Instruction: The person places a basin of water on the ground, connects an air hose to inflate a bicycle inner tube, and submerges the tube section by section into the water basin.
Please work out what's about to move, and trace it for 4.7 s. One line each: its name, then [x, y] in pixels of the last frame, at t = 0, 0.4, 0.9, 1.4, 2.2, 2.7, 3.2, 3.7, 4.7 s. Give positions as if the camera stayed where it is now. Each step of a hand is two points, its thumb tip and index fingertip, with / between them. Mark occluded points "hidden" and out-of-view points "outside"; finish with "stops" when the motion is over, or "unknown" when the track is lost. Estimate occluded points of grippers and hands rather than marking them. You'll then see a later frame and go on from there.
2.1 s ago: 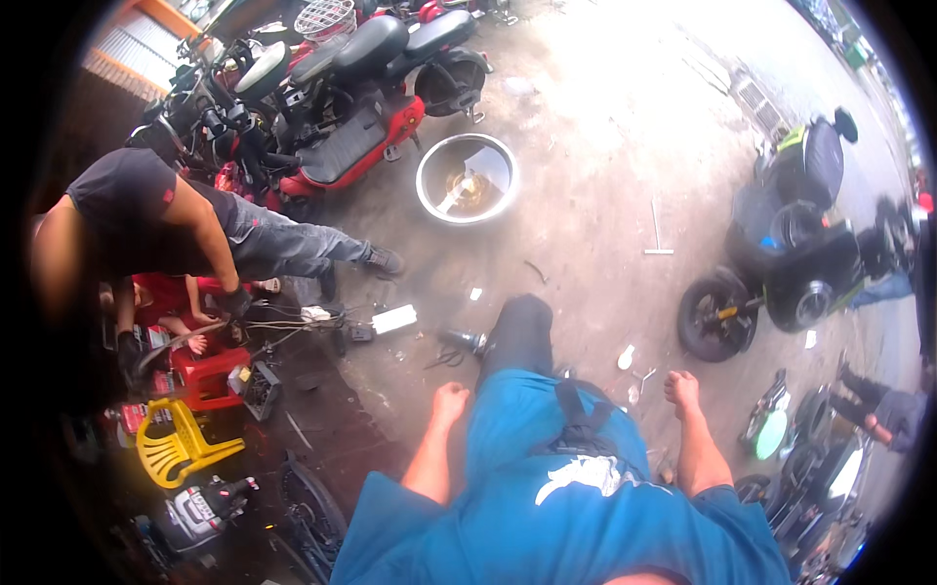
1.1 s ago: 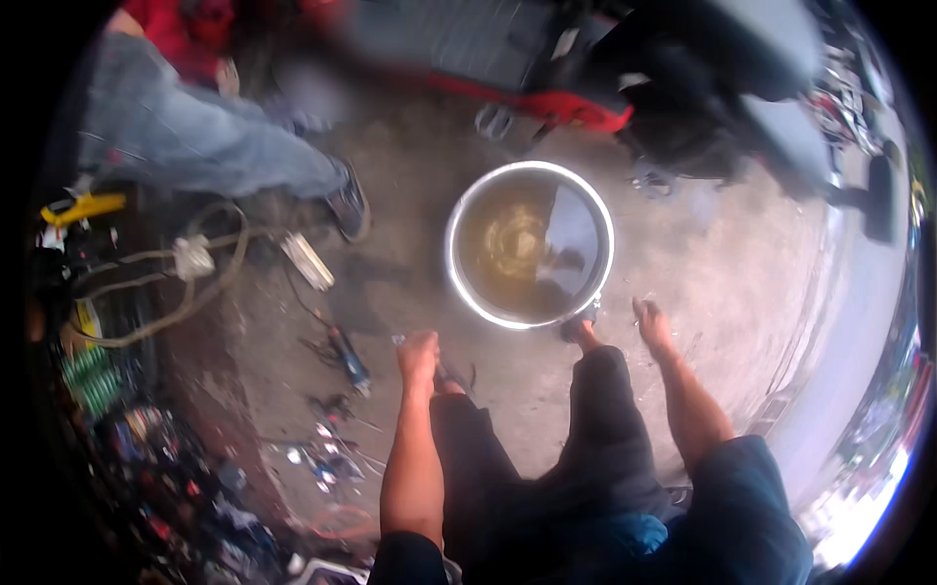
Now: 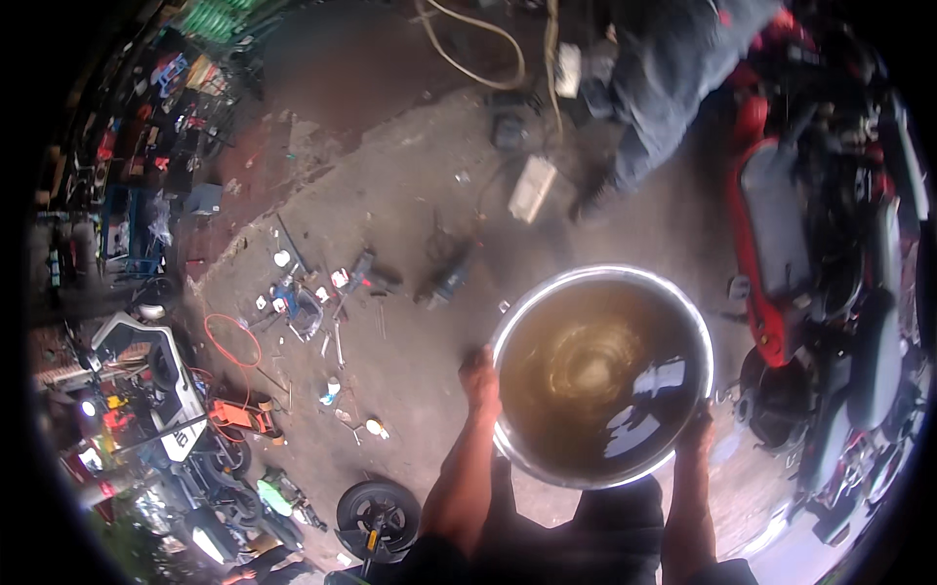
round metal basin: [602, 376] [454, 328] [255, 148] [279, 56] [368, 72] [381, 58] [381, 62] [345, 14] [374, 49]
black bicycle inner tube: hidden [346, 26] [346, 26] [346, 26] [346, 26] [346, 26] [342, 30] [309, 38] [331, 86]
left hand: [485, 347]/[491, 350] [326, 320]/[342, 328] [216, 231]/[217, 221] [241, 136]/[242, 137] [314, 109]/[321, 112] [336, 92]/[338, 95] [347, 32]/[344, 28] [336, 17]/[339, 20] [293, 101]/[299, 97]
right hand: [707, 399]/[696, 397] [652, 323]/[639, 332] [426, 28]/[405, 63] outside/[381, 4] [447, 63]/[461, 67] [453, 50]/[461, 56] [429, 51]/[441, 58] outside/[371, 4] [384, 47]/[388, 53]

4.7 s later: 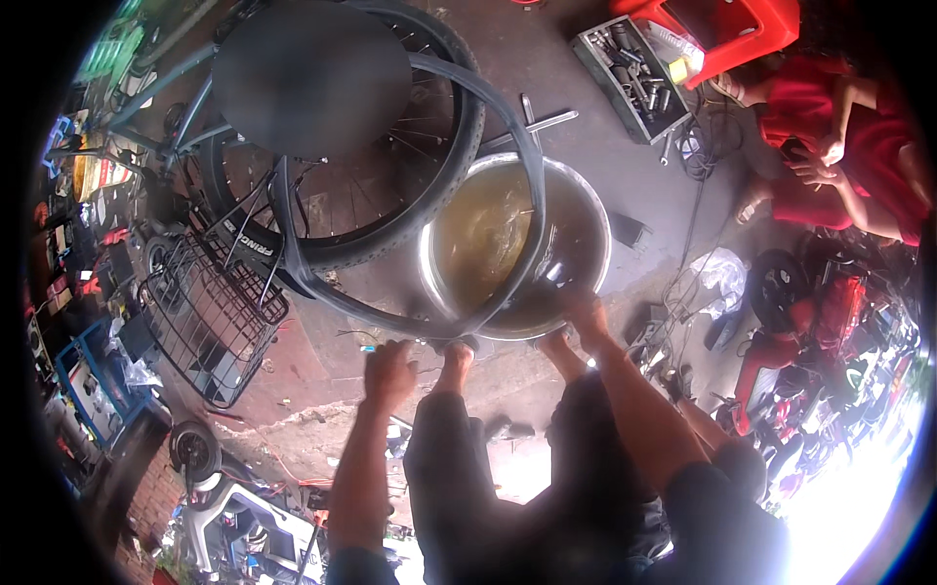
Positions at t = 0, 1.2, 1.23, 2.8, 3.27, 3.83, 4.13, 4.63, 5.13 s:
round metal basin: [515, 246] [520, 268] stops
orange air hose with red nozzle: [313, 488] [313, 488] [313, 488] [313, 488] [313, 488] [303, 488] [280, 548] [255, 566] [306, 584]
left hand: [413, 362]/[408, 344] [551, 521]/[547, 513] [547, 519]/[544, 511] [271, 530]/[273, 527] [277, 525]/[282, 522] [256, 519]/[264, 522] [249, 513]/[252, 504] [290, 547]/[282, 546] outside
right hand: [566, 293]/[562, 289] [627, 474]/[618, 457] [624, 474]/[615, 457] [248, 500]/[250, 487] [251, 470]/[248, 463] [273, 449]/[270, 439] [252, 520]/[251, 512] [251, 569]/[248, 570] [286, 573]/[298, 575]

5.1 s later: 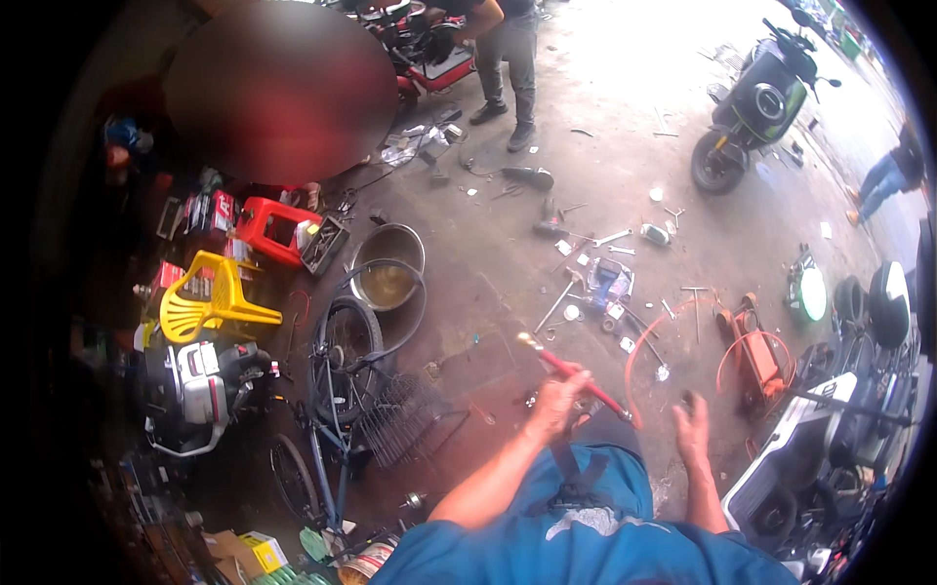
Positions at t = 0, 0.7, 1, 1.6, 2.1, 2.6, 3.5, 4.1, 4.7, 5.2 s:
orange air hose with red nozzle: [632, 373] [662, 346] [691, 368] hidden hidden [389, 282] [428, 204] [429, 257] stops
black battery charger with cord: hidden hidden hidden hidden hidden hidden [405, 154] [427, 166] [409, 164] [414, 164]
left hand: [583, 373]/[582, 369] [480, 414]/[476, 415] [482, 458]/[481, 463] [440, 357]/[448, 365] [441, 331]/[453, 339] [390, 273]/[398, 283] [418, 192]/[423, 199] [442, 224]/[441, 229] [439, 176]/[424, 180] [427, 164]/[419, 166]
right hand: [677, 413]/[692, 397] [676, 315]/[678, 315] [692, 391]/[700, 395] [626, 283]/[632, 285] [599, 221]/[602, 221] [547, 179]/[553, 181] [438, 146]/[440, 147] [442, 166]/[439, 167] [426, 166]/[426, 169] [432, 159]/[437, 157]

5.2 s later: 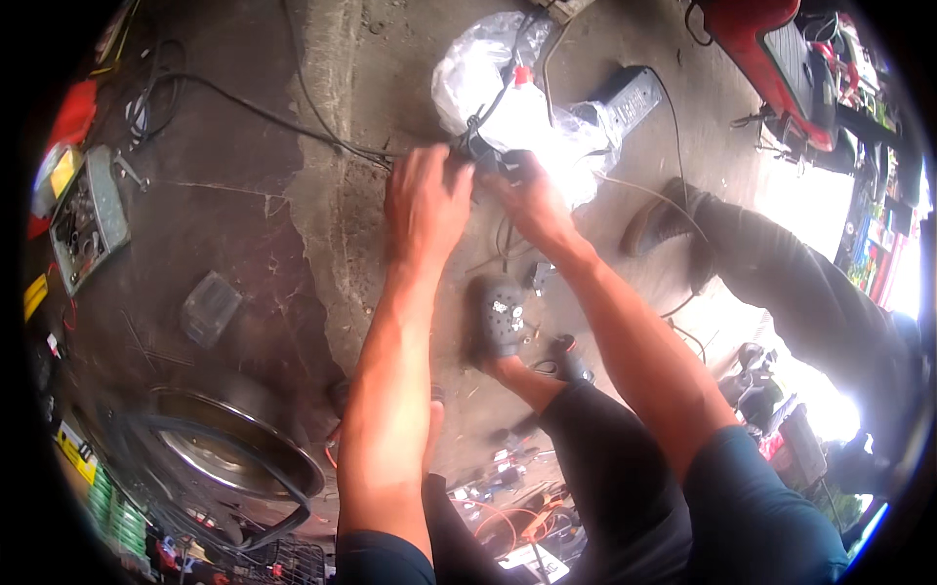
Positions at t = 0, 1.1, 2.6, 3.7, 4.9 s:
black battery charger with cord: [439, 168] [368, 581] hidden [461, 575] [422, 553]
black battery pack: [508, 165] hidden hidden hidden [542, 241]
left hand: [473, 177]/[448, 149] [301, 467]/[298, 448] [377, 342]/[354, 332] [390, 489]/[423, 421] [457, 571]/[455, 553]
right hand: [504, 174]/[519, 163] [463, 287]/[467, 268] [702, 340]/[680, 341] [473, 558]/[464, 540] [563, 279]/[587, 252]

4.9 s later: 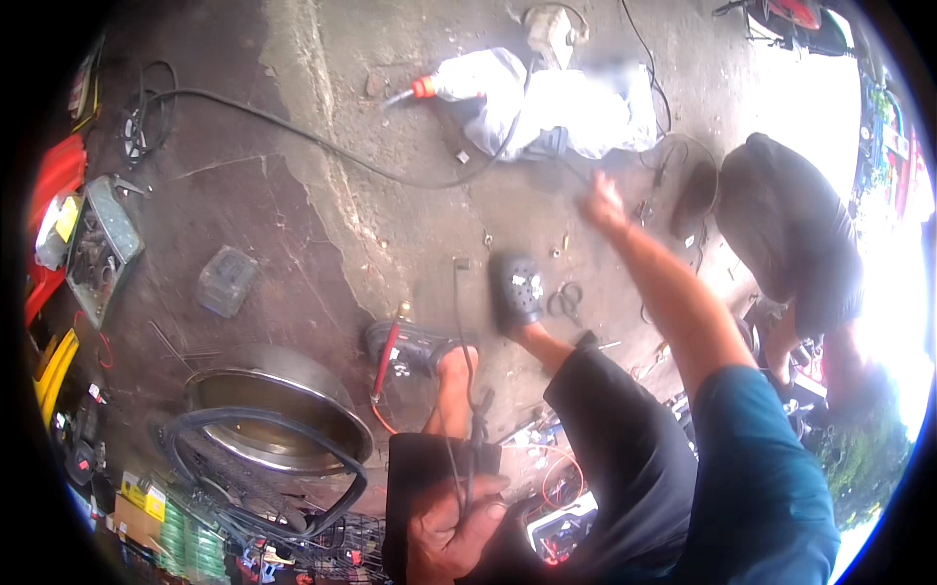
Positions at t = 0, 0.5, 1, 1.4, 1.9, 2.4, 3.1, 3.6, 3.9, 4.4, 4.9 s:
black battery charger with cord: [439, 475] [413, 491] outside outside hidden hidden hidden hidden hidden hidden hidden
black battery pack: [553, 146] [531, 156] [663, 322] outside hidden hidden hidden hidden hidden hidden hidden
dark gray battery pack: [227, 279] [227, 279] [227, 279] [227, 279] [227, 279] [266, 217] hidden hidden hidden hidden hidden
left hand: [503, 507]/[500, 484] [504, 502]/[501, 480] outside unknown
right hand: [584, 180]/[603, 149] [543, 171]/[554, 127] [677, 356]/[668, 298] unknown

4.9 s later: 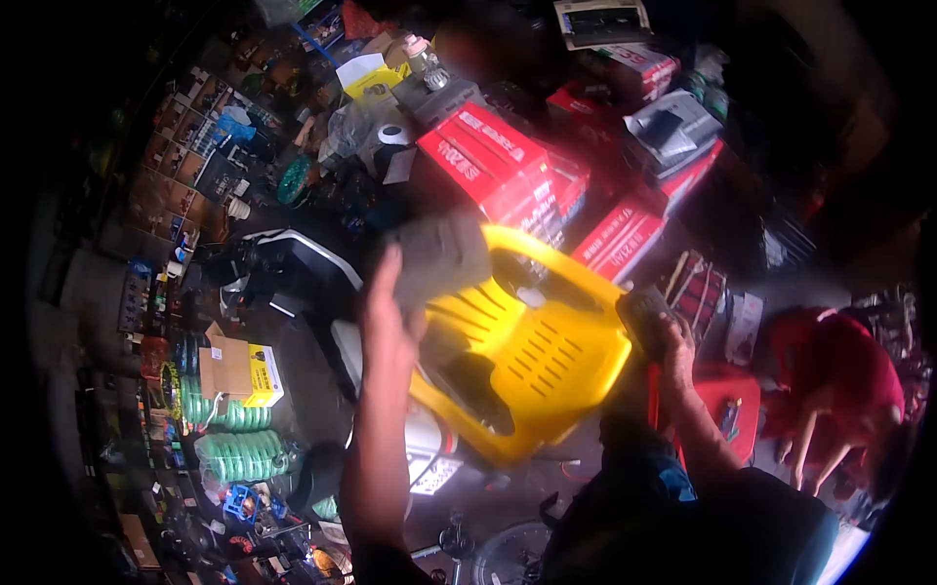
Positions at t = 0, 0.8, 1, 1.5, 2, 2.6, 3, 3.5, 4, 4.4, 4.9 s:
black battery charger with cord: [439, 256] [466, 157] [475, 156] [457, 156] hidden hidden hidden hidden hidden hidden hidden
dark gray battery pack: [646, 322] [504, 121] [505, 119] [500, 122] hidden hidden hidden hidden hidden hidden hidden
left hand: [385, 253]/[402, 250] [435, 161]/[432, 173] [448, 157]/[449, 172] [444, 204]/[438, 217] [567, 498]/[564, 496] [627, 560]/[637, 555] [653, 537]/[657, 530] [671, 543]/[672, 532] [689, 572]/[697, 561] outside/[709, 580] outside
right hand: [667, 317]/[664, 308] [515, 110]/[523, 116] [514, 102]/[520, 108] [572, 141]/[570, 127] [630, 321]/[628, 314] [522, 550]/[515, 549] outside outside outside outside [709, 584]/[707, 577]

